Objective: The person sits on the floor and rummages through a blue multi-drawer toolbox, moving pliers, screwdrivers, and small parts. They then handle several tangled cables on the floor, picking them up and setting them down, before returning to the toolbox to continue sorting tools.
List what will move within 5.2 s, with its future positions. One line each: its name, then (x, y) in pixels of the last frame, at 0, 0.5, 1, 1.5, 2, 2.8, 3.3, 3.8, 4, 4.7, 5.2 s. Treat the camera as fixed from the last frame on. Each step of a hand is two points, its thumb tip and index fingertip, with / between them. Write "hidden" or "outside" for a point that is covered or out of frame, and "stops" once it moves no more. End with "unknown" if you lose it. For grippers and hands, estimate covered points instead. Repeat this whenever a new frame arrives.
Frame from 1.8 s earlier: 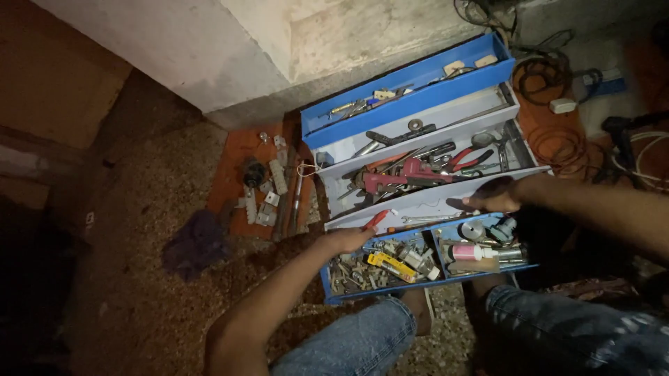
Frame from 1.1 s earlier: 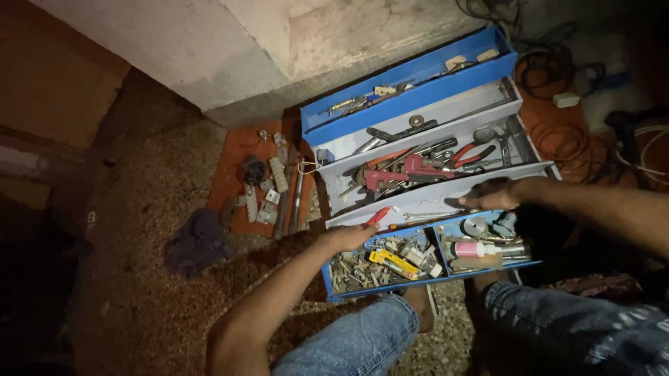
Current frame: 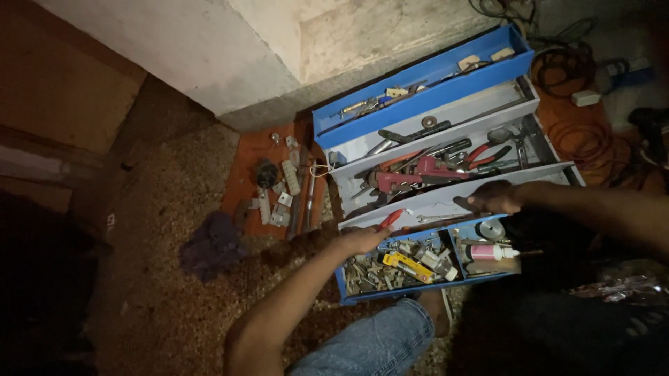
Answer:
small white bottle: hidden hidden hidden (441, 149) (469, 150) stops
thin red wire with white connector: (411, 213) (411, 213) (411, 213) (411, 213) (411, 213) (411, 213) (411, 213) (411, 213) (411, 213) (426, 202) (436, 195)
left hand: (391, 229)/(380, 230) (391, 228)/(380, 228) (391, 228)/(379, 226) (389, 226)/(381, 228) (383, 235)/(372, 239) (380, 238)/(362, 236) (372, 233)/(370, 228) (400, 229)/(398, 237) (413, 231)/(415, 229) (433, 216)/(439, 211) (422, 204)/(424, 187)
right hand: (465, 204)/(462, 203) (465, 206)/(454, 203) (462, 208)/(461, 202) (464, 202)/(455, 174) (475, 213)/(470, 207) (471, 213)/(471, 210) (471, 214)/(473, 211) (468, 209)/(471, 209) (470, 208)/(473, 208) (442, 216)/(452, 191) (453, 205)/(450, 201)

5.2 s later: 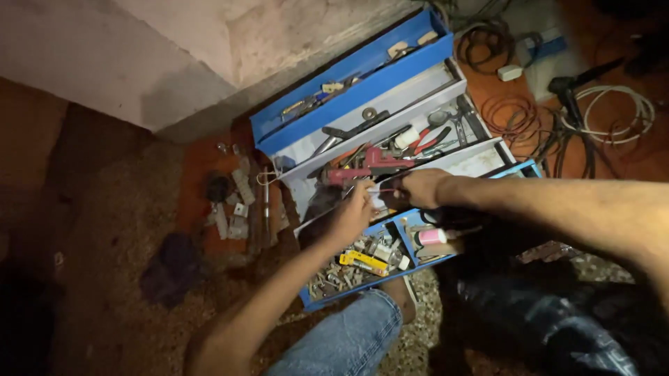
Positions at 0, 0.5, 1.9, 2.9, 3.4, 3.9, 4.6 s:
thin red wire with white connector: (383, 191) (360, 198) (338, 216) (371, 200) (365, 193) (358, 182) (364, 212)
left hand: (372, 202)/(371, 185) (346, 209)/(344, 207) (345, 197)/(344, 211) (359, 221)/(364, 215) (351, 212)/(356, 210) (349, 215)/(351, 234) (350, 209)/(352, 210)
right hand: (402, 198)/(399, 193) (406, 198)/(405, 194) (378, 228)/(376, 222) (385, 196)/(394, 179) (373, 196)/(376, 184) (359, 155)/(355, 148) (363, 209)/(359, 202)

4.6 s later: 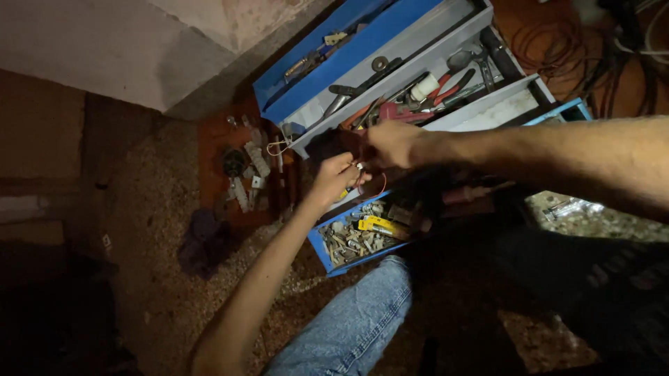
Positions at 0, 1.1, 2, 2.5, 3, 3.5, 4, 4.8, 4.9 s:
thin red wire with white connector: (368, 175) (371, 150) (361, 138) (370, 170) (374, 171) (346, 149) (373, 116) (346, 120) (347, 117)
left hand: (358, 168)/(360, 169) (366, 154)/(368, 145) (342, 134)/(343, 131) (325, 189)/(323, 179) (320, 194)/(315, 178) (344, 151)/(345, 144) (363, 117)/(368, 116) (328, 124)/(328, 113) (337, 122)/(335, 108)
right hand: (371, 170)/(366, 162) (383, 170)/(377, 152) (403, 162)/(396, 149) (424, 161)/(418, 151) (436, 156)/(435, 156) (413, 178)/(396, 143) (405, 142)/(422, 112) (423, 125)/(422, 117) (418, 142)/(413, 134)

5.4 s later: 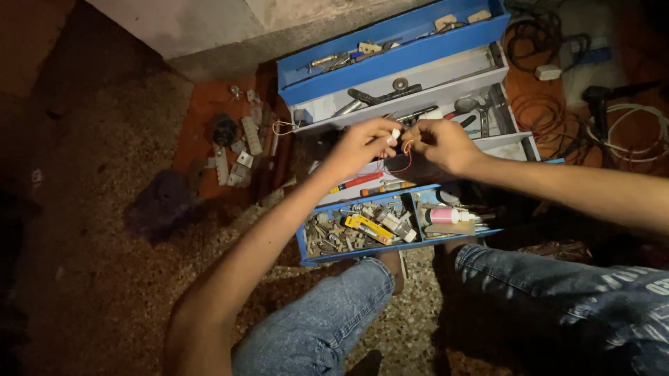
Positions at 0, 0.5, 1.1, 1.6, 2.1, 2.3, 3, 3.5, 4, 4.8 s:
thin red wire with white connector: (400, 146) (397, 148) (393, 153) (390, 161) (393, 170) (396, 168) (394, 164) (404, 169) (403, 159) (392, 168)
left hand: (394, 141)/(400, 128) (389, 152)/(392, 145) (392, 160)/(392, 150) (392, 162)/(391, 164) (394, 169)/(388, 159) (397, 169)/(396, 160) (394, 172)/(386, 161) (403, 176)/(404, 158) (401, 166)/(401, 152) (402, 171)/(394, 165)
right hand: (416, 146)/(407, 142) (417, 154)/(406, 145) (411, 154)/(396, 148) (406, 163)/(394, 152) (421, 174)/(398, 159) (410, 171)/(404, 161) (409, 173)/(406, 152) (427, 171)/(415, 165) (415, 173)/(408, 151) (419, 178)/(412, 154)

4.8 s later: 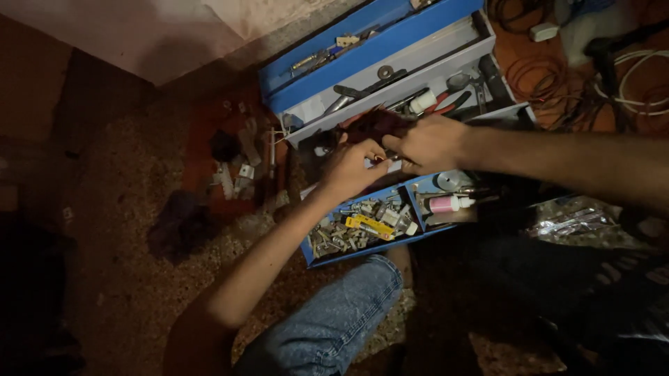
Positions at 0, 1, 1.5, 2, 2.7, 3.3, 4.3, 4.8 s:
thin red wire with white connector: (380, 160) (365, 166) (373, 171) (378, 178) (393, 170) (397, 195) stops
left hand: (389, 164)/(381, 158) (372, 177)/(366, 168) (371, 177)/(372, 174) (367, 176)/(369, 178) (350, 198)/(379, 174) (383, 201)/(382, 202) (407, 197)/(404, 199) (404, 188)/(403, 184)
right hand: (407, 169)/(399, 144) (425, 163)/(429, 156) (427, 157)/(438, 144) (443, 162)/(427, 160) (424, 178)/(428, 168) (444, 194)/(436, 160) (431, 161)/(435, 157) (434, 185)/(424, 159)

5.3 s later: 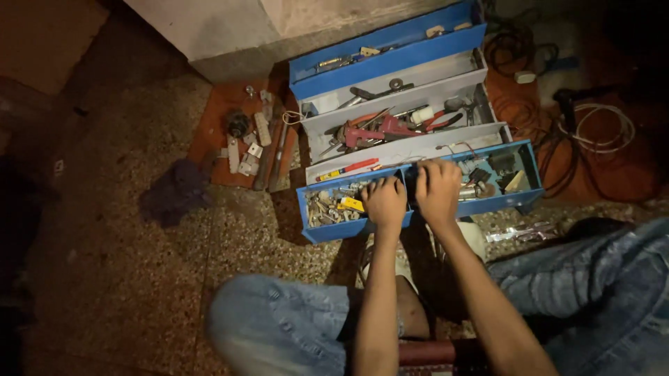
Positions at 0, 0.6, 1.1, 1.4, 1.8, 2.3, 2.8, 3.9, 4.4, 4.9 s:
left hand: (398, 182)/(394, 182) (395, 180)/(387, 178) (354, 188)/(335, 189) (357, 187)/(350, 194) (329, 202)/(319, 201) (321, 208)/(315, 200) (320, 218)/(323, 206) (362, 190)/(351, 197) (360, 187)/(347, 187) (410, 171)/(393, 157)
right hand: (421, 172)/(423, 164) (423, 174)/(435, 163) (422, 173)/(433, 165) (423, 171)/(433, 168) (425, 171)/(434, 168) (425, 171)/(431, 167) (426, 172)/(432, 171) (427, 167)/(432, 169) (467, 119)/(458, 132) (484, 77)/(488, 56)

